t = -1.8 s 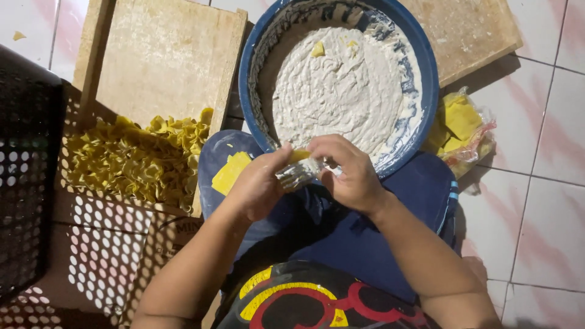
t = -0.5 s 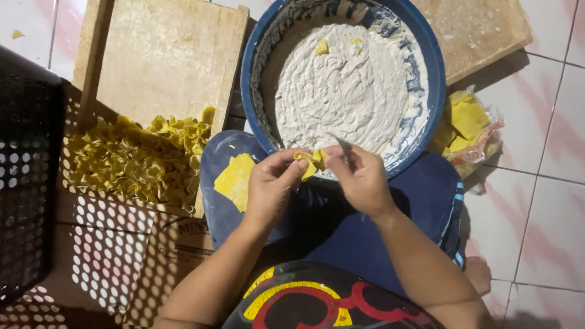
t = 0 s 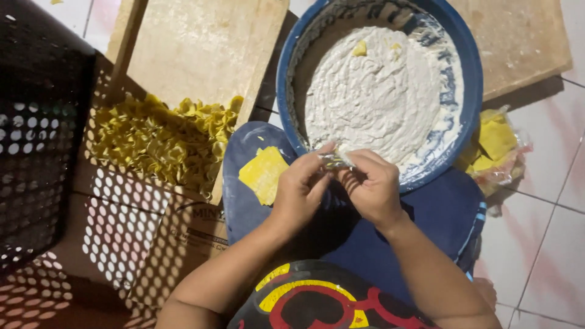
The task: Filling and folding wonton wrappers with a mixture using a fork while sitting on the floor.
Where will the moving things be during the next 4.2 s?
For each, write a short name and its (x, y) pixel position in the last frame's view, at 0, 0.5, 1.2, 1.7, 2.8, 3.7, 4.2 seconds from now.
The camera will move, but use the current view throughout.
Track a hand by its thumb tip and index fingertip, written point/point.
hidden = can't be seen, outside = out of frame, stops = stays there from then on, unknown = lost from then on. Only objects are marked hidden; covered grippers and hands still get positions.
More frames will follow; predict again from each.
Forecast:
metal fork: (340, 160) (371, 146) (350, 152) (348, 158) (324, 144) (319, 167) (340, 164)
yellow wonton wrapper: (331, 163) (167, 89) hidden hidden hidden hidden hidden
yellow wonton wrapper: (263, 174) (263, 174) (273, 168) (282, 168) (292, 146) (319, 155) (321, 166)
left hand: (334, 172)/(337, 155) (167, 92)/(161, 95) (262, 188)/(267, 183) (265, 183)/(265, 181) (266, 133)/(273, 138) (298, 136)/(320, 144) (309, 160)/(321, 151)
right hand: (340, 165)/(336, 162) (362, 158)/(358, 151) (366, 161)/(360, 162) (363, 164)/(357, 169) (341, 157)/(334, 147) (321, 161)/(323, 152) (330, 160)/(332, 161)

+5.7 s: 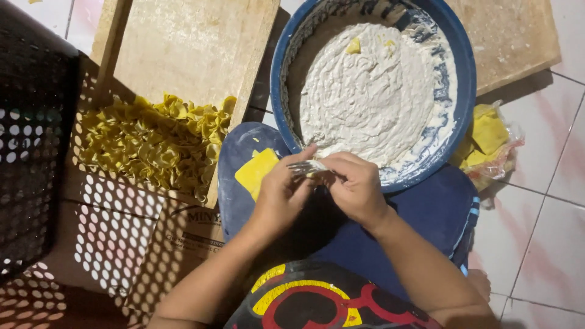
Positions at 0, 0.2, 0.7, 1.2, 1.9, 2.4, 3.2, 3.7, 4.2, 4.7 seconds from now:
metal fork: (311, 166) (331, 150) (348, 140) (342, 151) (323, 140) (320, 146) (304, 150) (334, 138) (311, 158) (309, 165)
yellow wonton wrapper: (313, 174) (247, 137) (147, 95) hidden hidden hidden hidden hidden hidden hidden
yellow wonton wrapper: (257, 172) (257, 172) (257, 172) (257, 172) (268, 173) (236, 156) (293, 154) (260, 137) (291, 160) (307, 159)
left hand: (309, 180)/(314, 157) (246, 142)/(247, 125) (144, 90)/(136, 93) (199, 135)/(203, 134) (263, 192)/(263, 192) (203, 146)/(214, 148) (266, 136)/(283, 135) (225, 120)/(241, 124) (264, 134)/(272, 153) (274, 129)/(295, 149)
right hand: (316, 170)/(314, 161) (327, 165)/(329, 151) (344, 153)/(342, 147) (352, 151)/(346, 146) (341, 151)/(337, 149) (337, 153)/(331, 157) (320, 164)/(317, 153) (345, 148)/(342, 145) (336, 166)/(330, 165) (318, 163)/(318, 163)

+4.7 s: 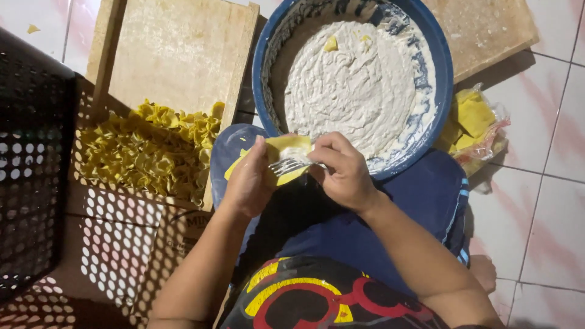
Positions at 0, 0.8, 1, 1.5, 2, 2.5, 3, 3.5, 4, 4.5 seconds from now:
metal fork: (297, 164) (311, 178) (304, 185) (335, 146) (313, 175) (310, 164) (347, 135) (338, 145) (328, 143) (330, 142)
yellow wonton wrapper: (289, 155) (299, 167) (298, 170) (303, 167) (315, 166) (282, 165) (202, 99) hidden hidden hidden
yellow wonton wrapper: (235, 167) (235, 167) (235, 167) (235, 167) (235, 167) (235, 167) (235, 167) (235, 167) (264, 172) (248, 167)
left hand: (262, 131)/(284, 149) (297, 168)/(302, 156) (302, 172)/(303, 158) (299, 169)/(297, 157) (307, 180)/(315, 162) (280, 172)/(284, 150) (201, 100)/(196, 99) (212, 127)/(208, 121) (262, 197)/(262, 194) (228, 164)/(232, 168)
right hand: (307, 161)/(306, 160) (307, 170)/(308, 169) (304, 172)/(302, 172) (320, 161)/(318, 163) (307, 172)/(312, 159) (312, 169)/(310, 160) (344, 144)/(340, 146) (352, 149)/(345, 146) (350, 151)/(342, 153) (350, 150)/(344, 153)

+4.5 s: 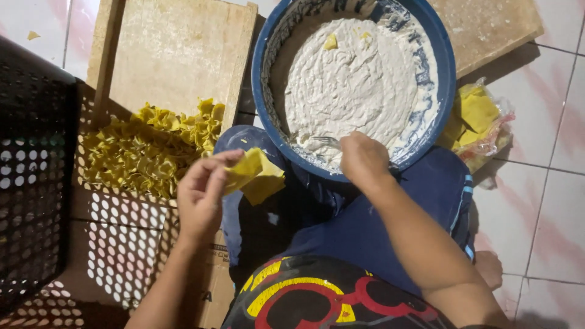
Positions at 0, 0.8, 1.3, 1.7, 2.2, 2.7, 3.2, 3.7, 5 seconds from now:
metal fork: (330, 142) (320, 138) (314, 145) (293, 151) (294, 154) (290, 148) (335, 140) (329, 157) (305, 164)
yellow wonton wrapper: (242, 170) (252, 152) (258, 150) (277, 151) (278, 161) (272, 145) (225, 129) (230, 138) (289, 194)
left hand: (227, 166)/(231, 170) (223, 146)/(233, 141) (235, 138)/(246, 147) (247, 138)/(265, 135) (253, 134)/(266, 144) (237, 135)/(257, 133) (190, 125)/(208, 116) (195, 135)/(214, 127) (288, 135)/(305, 147)
right hand: (350, 150)/(344, 153) (335, 146)/(331, 147) (331, 159)/(325, 153) (312, 162)/(306, 153) (319, 153)/(311, 150) (315, 156)/(309, 148) (350, 146)/(347, 146) (345, 161)/(341, 167) (300, 173)/(305, 151)

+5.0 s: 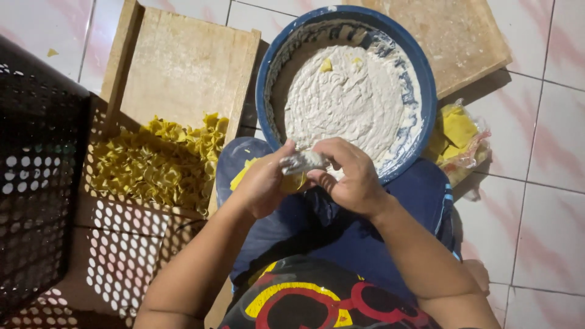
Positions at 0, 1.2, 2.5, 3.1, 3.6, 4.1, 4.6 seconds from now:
metal fork: (305, 162) (354, 137) (339, 135) (334, 154) (340, 158) (328, 158) (318, 161)
yellow wonton wrapper: (293, 180) (315, 157) (187, 118) hidden hidden hidden hidden
yellow wonton wrapper: (242, 175) (242, 175) (242, 175) (242, 175) (263, 166) (243, 165) (265, 158)
left hand: (289, 137)/(305, 150) (306, 156)/(306, 147) (189, 118)/(184, 123) (224, 166)/(225, 163) (261, 194)/(260, 191) (215, 160)/(225, 165) (247, 156)/(249, 162)
right hand: (301, 169)/(306, 149) (333, 150)/(333, 148) (336, 150)/(335, 142) (349, 159)/(346, 158) (355, 165)/(355, 171) (344, 162)/(340, 165) (333, 168)/(327, 165)

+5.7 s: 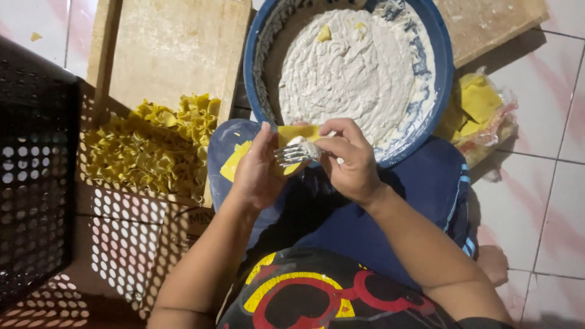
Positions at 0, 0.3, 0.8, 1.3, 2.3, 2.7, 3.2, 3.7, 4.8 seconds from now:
metal fork: (300, 152) (304, 161) (318, 169) (346, 136) (305, 156) (334, 132) (345, 130) (332, 130) (310, 135)
yellow wonton wrapper: (295, 143) (301, 153) (307, 155) (314, 159) (310, 163) (171, 109) (148, 110) hidden hidden
yellow wonton wrapper: (236, 162) (236, 162) (236, 162) (236, 162) (236, 162) (236, 162) (236, 162) (255, 157) (240, 134)
left hand: (264, 120)/(296, 124) (288, 127)/(308, 135) (307, 156)/(313, 144) (306, 155)/(310, 146) (303, 171)/(306, 148) (176, 113)/(171, 110) (180, 109)/(174, 112) (249, 184)/(252, 177) (217, 133)/(227, 142)
right hand: (313, 145)/(310, 143) (308, 151)/(308, 143) (323, 155)/(315, 156) (335, 150)/(334, 150) (320, 156)/(312, 149) (333, 141)/(330, 135) (338, 134)/(336, 129) (347, 141)/(345, 142) (326, 149)/(319, 142)

